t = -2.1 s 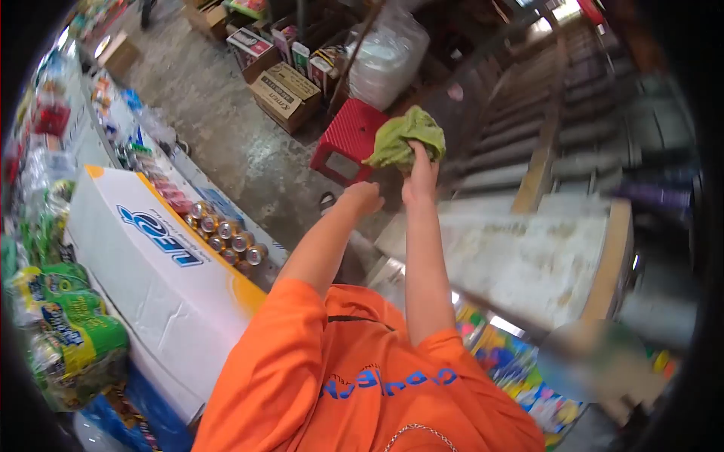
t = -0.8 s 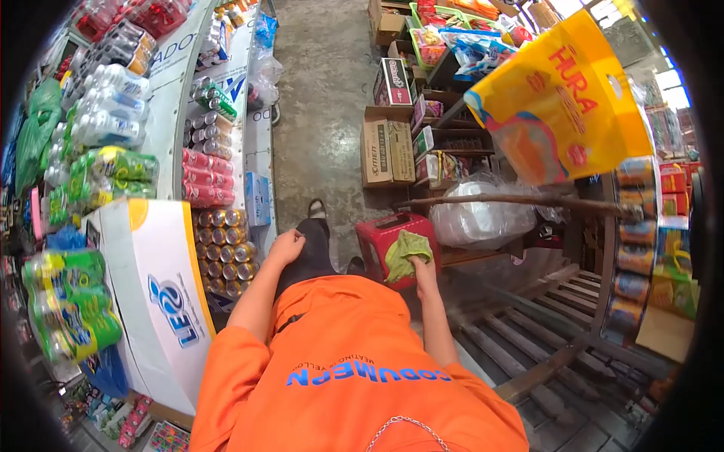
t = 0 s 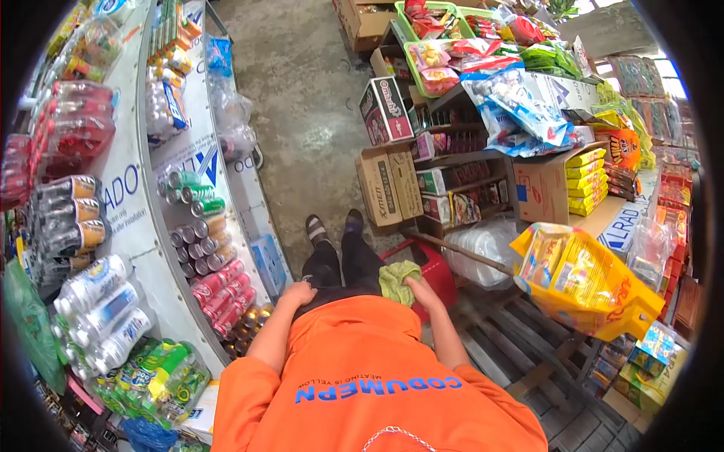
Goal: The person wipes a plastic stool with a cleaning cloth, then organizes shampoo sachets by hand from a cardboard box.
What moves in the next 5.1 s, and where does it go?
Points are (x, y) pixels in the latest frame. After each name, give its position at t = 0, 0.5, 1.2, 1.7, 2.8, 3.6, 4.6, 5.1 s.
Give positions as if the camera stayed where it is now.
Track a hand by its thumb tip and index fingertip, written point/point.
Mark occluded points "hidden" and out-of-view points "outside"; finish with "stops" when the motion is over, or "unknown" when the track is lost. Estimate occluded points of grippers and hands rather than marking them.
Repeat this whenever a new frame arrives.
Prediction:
green cleaning cloth: (398, 280) (397, 226) (366, 155) (362, 132) outside outside hidden hidden
left hand: (317, 291)/(308, 290) (302, 220)/(290, 226) (276, 96)/(254, 102) (304, 33)/(289, 34) outside outside unknown
right hand: (405, 281)/(399, 274) (404, 223)/(396, 226) (373, 152)/(377, 165) (366, 125)/(363, 147) outside outside unknown

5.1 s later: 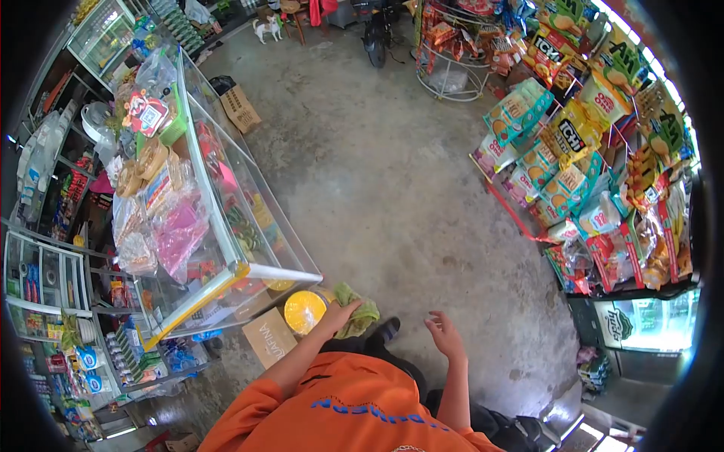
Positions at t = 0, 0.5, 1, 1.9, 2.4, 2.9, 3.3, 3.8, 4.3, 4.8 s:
green cleaning cloth: (356, 313) (359, 210) (341, 182) (350, 181) (394, 146) (420, 145) (381, 143) (404, 129) (351, 178) (342, 136)
left hand: (361, 301)/(359, 303) (362, 198)/(365, 205) (337, 168)/(341, 177) (343, 166)/(346, 175) (359, 131)/(369, 140) (368, 140)/(378, 150) (366, 142)/(370, 147) (329, 138)/(340, 142) (282, 121)/(313, 116) (337, 132)/(349, 131)
right hand: (428, 321)/(434, 312) (406, 235)/(411, 232) (389, 182)/(389, 183) (444, 202)/(443, 206) (409, 146)/(404, 141) (438, 139)/(435, 142) (392, 153)/(392, 151) (407, 138)/(405, 130) (362, 178)/(355, 160) (355, 145)/(348, 119)

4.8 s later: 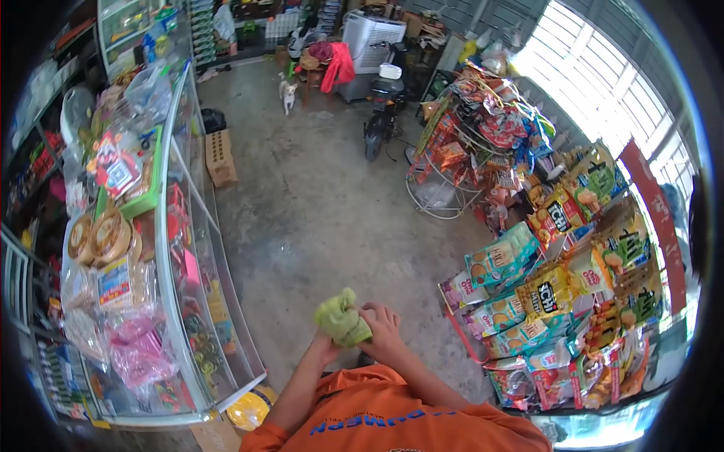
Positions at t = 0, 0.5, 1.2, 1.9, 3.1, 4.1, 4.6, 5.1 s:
green cleaning cloth: (342, 319) (355, 327) (464, 314) (575, 279) (610, 259) (617, 268) (621, 262) (629, 252)
left hand: (337, 310)/(348, 305) (351, 316)/(355, 313) (463, 300)/(463, 313) (520, 271)/(516, 272) (619, 235)/(623, 221) (619, 240)/(626, 224) stops
right hand: (356, 338)/(356, 307) (389, 338)/(393, 314) (460, 323)/(466, 302) (570, 288)/(583, 277) (616, 259)/(617, 247) (621, 272)/(619, 261) (629, 265)/(631, 254) (636, 256)/(639, 245)

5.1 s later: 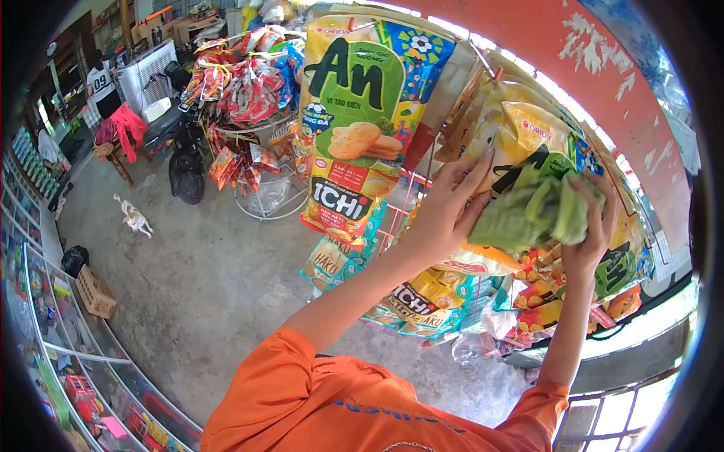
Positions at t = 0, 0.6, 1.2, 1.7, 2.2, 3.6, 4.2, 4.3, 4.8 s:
green cleaning cloth: (534, 211) (499, 231) (520, 210) (491, 225) (492, 244) (477, 310) (402, 376) (363, 373) (139, 355)
left hand: (486, 201)/(493, 153) (470, 207)/(488, 154) (472, 215)/(484, 156) (469, 220)/(474, 164) (462, 219)/(470, 168) (455, 231)/(464, 189) (385, 344)/(378, 308) (350, 355)/(353, 324) (132, 347)/(142, 342)
right hand: (562, 210)/(561, 185) (517, 231)/(500, 212) (543, 208)/(545, 177) (528, 213)/(538, 186) (517, 234)/(510, 211) (484, 313)/(500, 297) (405, 374)/(422, 346) (364, 373)/(381, 341) (140, 366)/(130, 328)

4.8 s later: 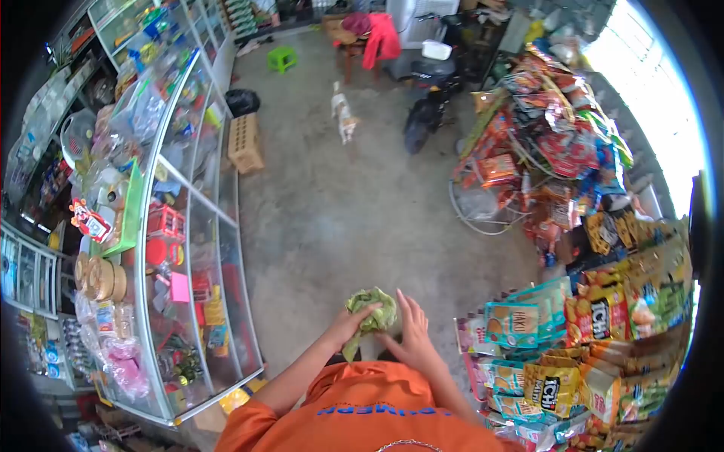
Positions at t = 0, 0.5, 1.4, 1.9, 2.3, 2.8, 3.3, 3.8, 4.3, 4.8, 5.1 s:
green cleaning cloth: (369, 313) (284, 197) (264, 51) (264, 31) (261, 24) (262, 13) (270, 17) (269, 27) (267, 19) (279, 28) (296, 24)
green plastic stool: (282, 58) (282, 58) (282, 58) (282, 58) (282, 58) (282, 58) (282, 58) (281, 58) (273, 47) (255, 36) (270, 36)
left hand: (375, 305)/(377, 298) (283, 186)/(286, 191) (263, 45)/(265, 52) (264, 27)/(264, 33) (261, 21)/(263, 25) (262, 11)/(262, 14) (270, 16)/(268, 20) (270, 28)/(268, 32) (266, 18)/(263, 23) (276, 28)/(275, 31) (299, 24)/(291, 28)
right hand: (379, 336)/(402, 292) (396, 243)/(396, 247) (332, 94)/(332, 99) (315, 72)/(317, 76) (295, 35)/(295, 38) (298, 36)/(300, 39) (282, 43)/(284, 45) (284, 49)/(290, 52) (260, 43)/(264, 48) (255, 22)/(258, 25) (257, 22)/(260, 27)

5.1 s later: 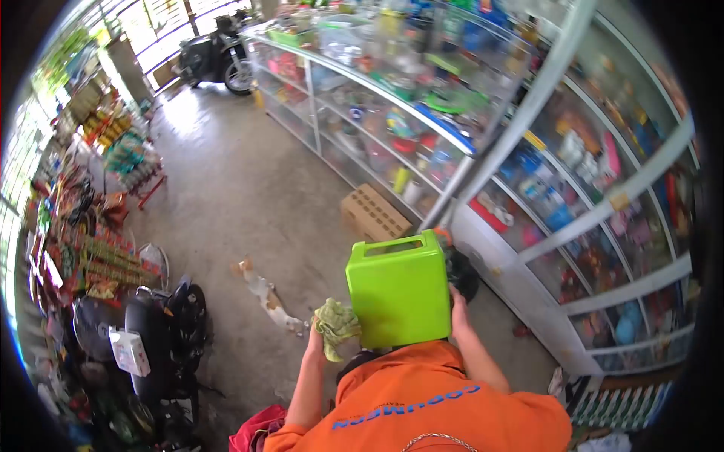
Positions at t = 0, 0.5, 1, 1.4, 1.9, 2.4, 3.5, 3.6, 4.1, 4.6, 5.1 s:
green cleaning cloth: (337, 325) (261, 223) (185, 156) (172, 121) (181, 83) (186, 71) (248, 21) (253, 19) (284, 16) (307, 6) (332, 6)
green plastic stool: (398, 289) (310, 210) (214, 143) (196, 112) (200, 86) (203, 66) (259, 28) (264, 26) (292, 22) (314, 12) (343, 13)
left hand: (315, 309)/(339, 305) (244, 216)/(261, 211) (172, 153)/(186, 151) (163, 119)/(175, 118) (176, 79)/(185, 82) (181, 67)/(187, 70) (249, 18)/(251, 21) (255, 16)/(257, 19) (286, 13)/(287, 16) (309, 4)/(310, 7) (332, 3)/(333, 5)
right hand: (452, 285)/(438, 286) (348, 176)/(347, 192) (235, 108)/(237, 121) (210, 85)/(213, 94) (217, 69)/(218, 76) (214, 50)/(214, 55) (266, 25)/(267, 27) (269, 23)/(269, 25) (294, 18)/(294, 21) (318, 6)/(317, 10) (344, 14)/(347, 16)

